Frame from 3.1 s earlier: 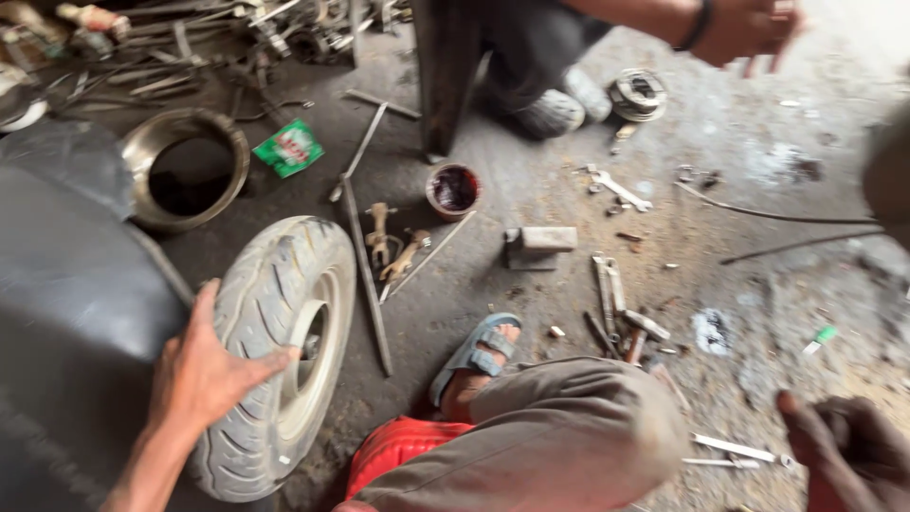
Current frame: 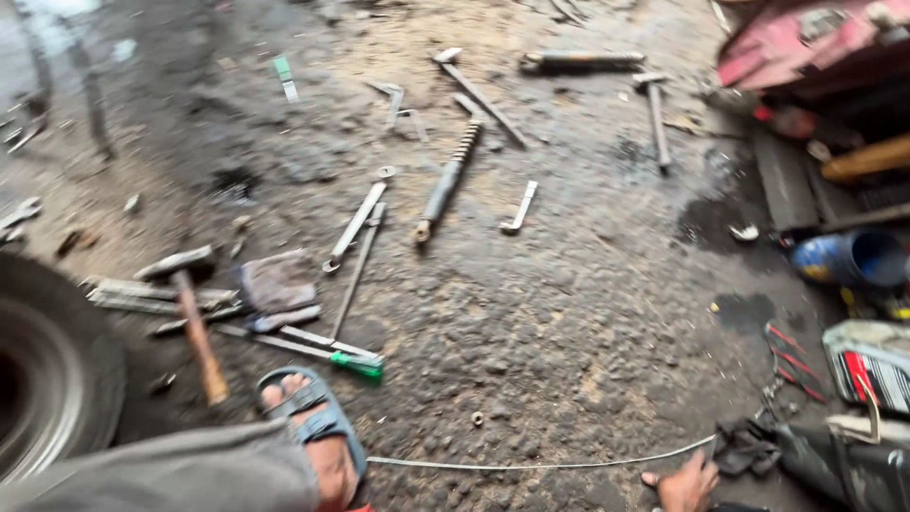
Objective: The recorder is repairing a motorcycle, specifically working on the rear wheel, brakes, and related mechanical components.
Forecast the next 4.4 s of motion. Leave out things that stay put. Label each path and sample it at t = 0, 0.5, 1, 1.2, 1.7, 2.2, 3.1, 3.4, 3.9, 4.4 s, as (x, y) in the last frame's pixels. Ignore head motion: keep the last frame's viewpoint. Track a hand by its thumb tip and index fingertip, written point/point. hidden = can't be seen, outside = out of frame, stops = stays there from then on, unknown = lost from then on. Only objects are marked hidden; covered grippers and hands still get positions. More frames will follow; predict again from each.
scooter wheel with tyre: (43, 377) (101, 380) (10, 433) (34, 418) (16, 428) (7, 420) outside outside outside outside
dark cloth rag: (745, 447) (610, 338) (368, 210) (338, 205) (288, 414) (334, 410) hidden hidden (208, 421) (156, 401)
left hand: (109, 353)/(45, 262) (88, 414)/outside (37, 435)/outside (49, 434)/outside (7, 444)/outside (34, 431)/outside (52, 453)/outside (56, 463)/outside (32, 472)/outside (26, 459)/outside
right hand: (644, 472)/(701, 446) (632, 305)/(649, 302) (365, 255)/(362, 151) (336, 305)/(313, 178) (313, 412)/(294, 369) (357, 401)/(346, 383) (167, 383)/(158, 348) (128, 418)/(107, 371) (210, 366)/(199, 386) (159, 371)/(163, 390)

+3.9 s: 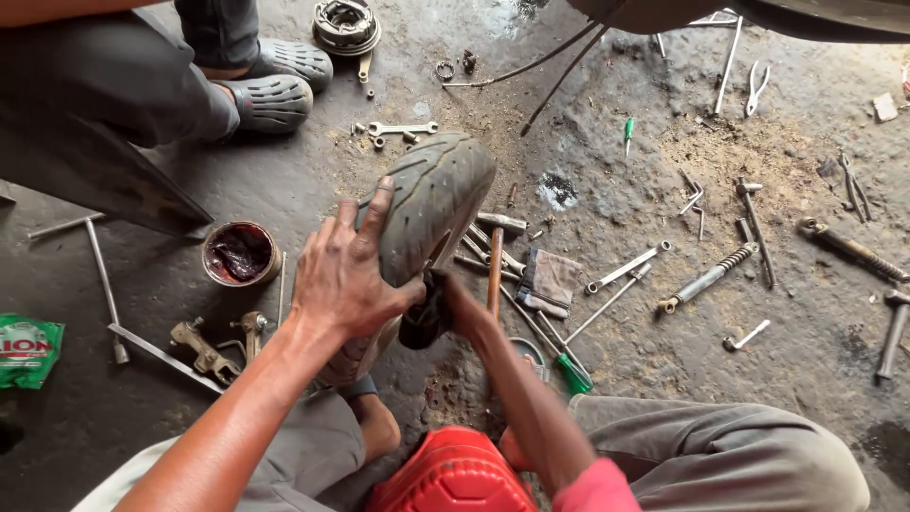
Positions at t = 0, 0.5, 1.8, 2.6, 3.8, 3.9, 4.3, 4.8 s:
dark cloth rag: (424, 313) (423, 278) (440, 248) (435, 259) (430, 269) (434, 269) (457, 233) (437, 259)
left hand: (417, 289)/(389, 174) (415, 278)/(379, 167) (398, 270)/(340, 171) (402, 270)/(351, 167) (399, 263)/(350, 162) (401, 261)/(355, 159) (395, 257)/(350, 153) (388, 250)/(343, 150)
right hand: (433, 271)/(415, 281) (419, 256)/(410, 271) (416, 262)/(432, 228) (444, 251)/(434, 247) (419, 261)/(410, 265) (421, 265)/(419, 257) (446, 252)/(443, 248) (422, 254)/(418, 246)

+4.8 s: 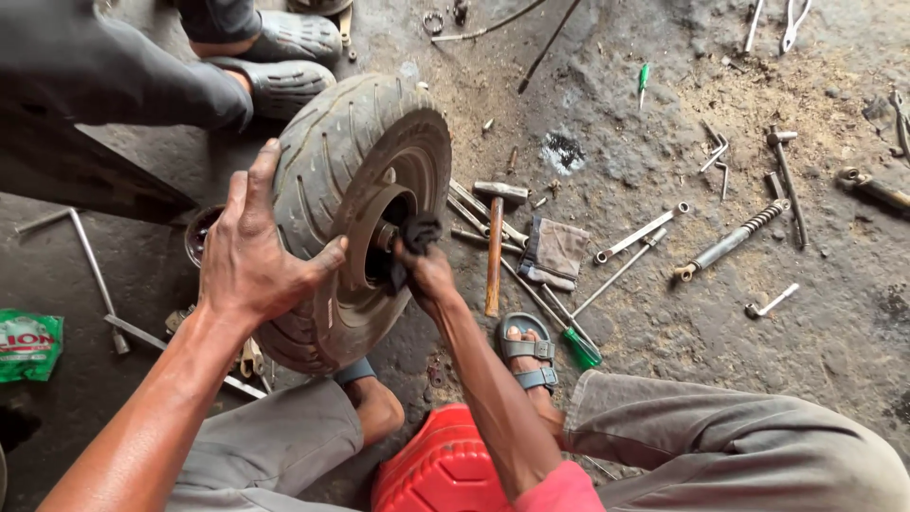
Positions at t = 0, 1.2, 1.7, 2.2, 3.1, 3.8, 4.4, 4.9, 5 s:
scooter wheel with tyre: (355, 223) (348, 226) (354, 224) (349, 229) (309, 187) (328, 218) (342, 209) (339, 181) (340, 187)
dark cloth rag: (414, 245) (417, 238) (407, 245) (466, 294) (450, 332) stops
open can of dark red grease: (200, 235) (200, 235) (200, 235) (200, 235) (200, 235) (194, 369) (287, 396) (526, 245) (554, 230)
left hand: (341, 245)/(271, 136) (334, 244)/(264, 137) (337, 242)/(267, 133) (344, 244)/(275, 131) (349, 242)/(268, 121) (364, 258)/(284, 132) (361, 230)/(289, 114) stops
right hand: (403, 237)/(401, 227) (417, 258)/(407, 236) (398, 269)/(381, 257) (481, 288)/(475, 285) (176, 320)/(180, 290) (254, 378)/(262, 354) (331, 374)/(343, 348) (550, 261)/(556, 265) (572, 248)/(579, 249)

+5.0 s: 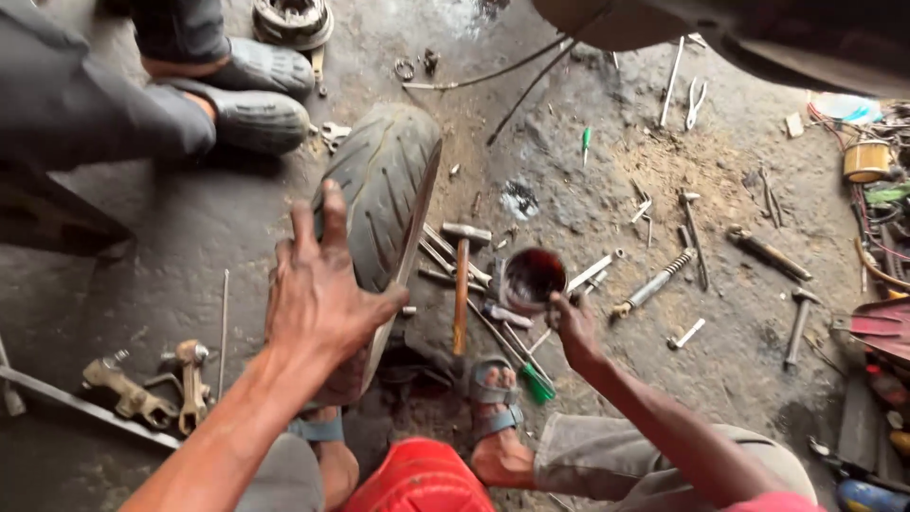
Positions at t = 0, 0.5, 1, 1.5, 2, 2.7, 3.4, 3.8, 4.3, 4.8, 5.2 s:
scooter wheel with tyre: (377, 249) (368, 255) (374, 251) (377, 264) (401, 266) (404, 254) stops
open can of dark red grease: (533, 280) (564, 303) stops
left hand: (400, 298)/(328, 177) (381, 288)/(307, 188) (385, 278)/(313, 186) (388, 278)/(319, 176) (380, 277)/(318, 182) (383, 272)/(329, 173) (387, 270)/(335, 173) (386, 272)/(332, 173) (390, 272)/(338, 171) stops
right hand: (552, 299)/(556, 299) (553, 341)/(570, 303) (551, 317)/(551, 304) (524, 312)/(531, 272) (399, 328)/(412, 263) (400, 324)/(416, 276) (385, 320)/(410, 277) (397, 317)/(414, 277) (387, 306)/(410, 264) (422, 296)/(417, 262) (382, 302)/(409, 266)

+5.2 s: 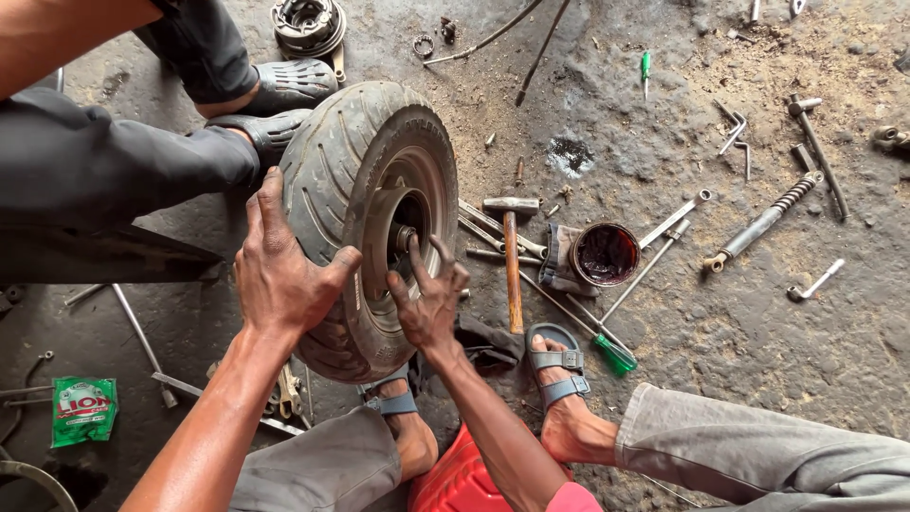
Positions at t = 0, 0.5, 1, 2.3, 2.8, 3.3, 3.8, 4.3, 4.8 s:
scooter wheel with tyre: (370, 232) (369, 234) (371, 231) (369, 234) (378, 259) (390, 295) (399, 332) (404, 386) (471, 354)
left hand: (354, 252)/(273, 166) (354, 252)/(274, 166) (353, 250)/(275, 163) (355, 253)/(274, 167) (361, 280)/(279, 200) (351, 355)/(329, 247) (366, 372)/(367, 258) (383, 476)/(432, 382) (490, 460)/(574, 406)
right hand: (386, 279)/(415, 238) (410, 278)/(426, 239) (417, 274)/(430, 235) (409, 278)/(417, 242) (522, 252)/(559, 209) (437, 347)/(475, 196) (442, 378)/(516, 229) (485, 449)/(550, 354) unknown

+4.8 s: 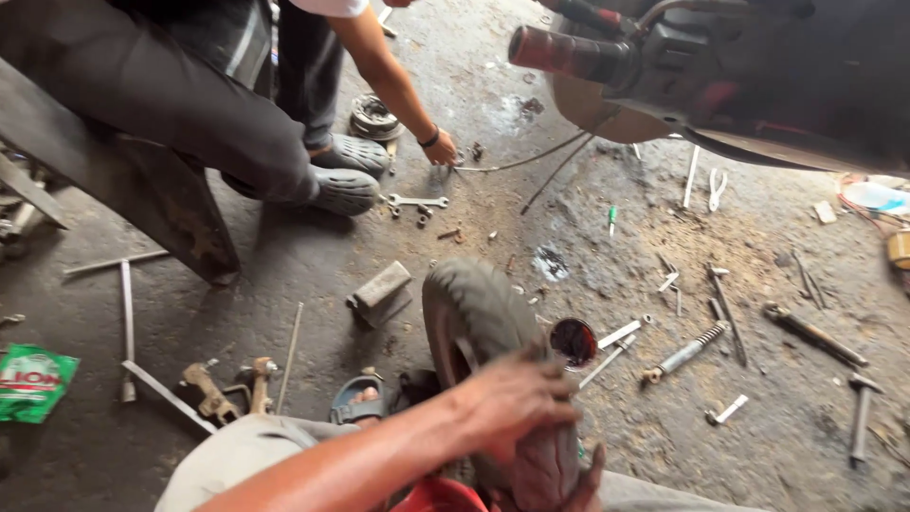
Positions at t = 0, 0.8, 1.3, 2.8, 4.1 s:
scooter wheel with tyre: (498, 370) (436, 269) (446, 280) (459, 278) (440, 263)
left hand: (500, 466)/(576, 420) (482, 285)/(435, 199) (465, 291)/(440, 200) (477, 286)/(442, 206) (459, 257)/(415, 183)

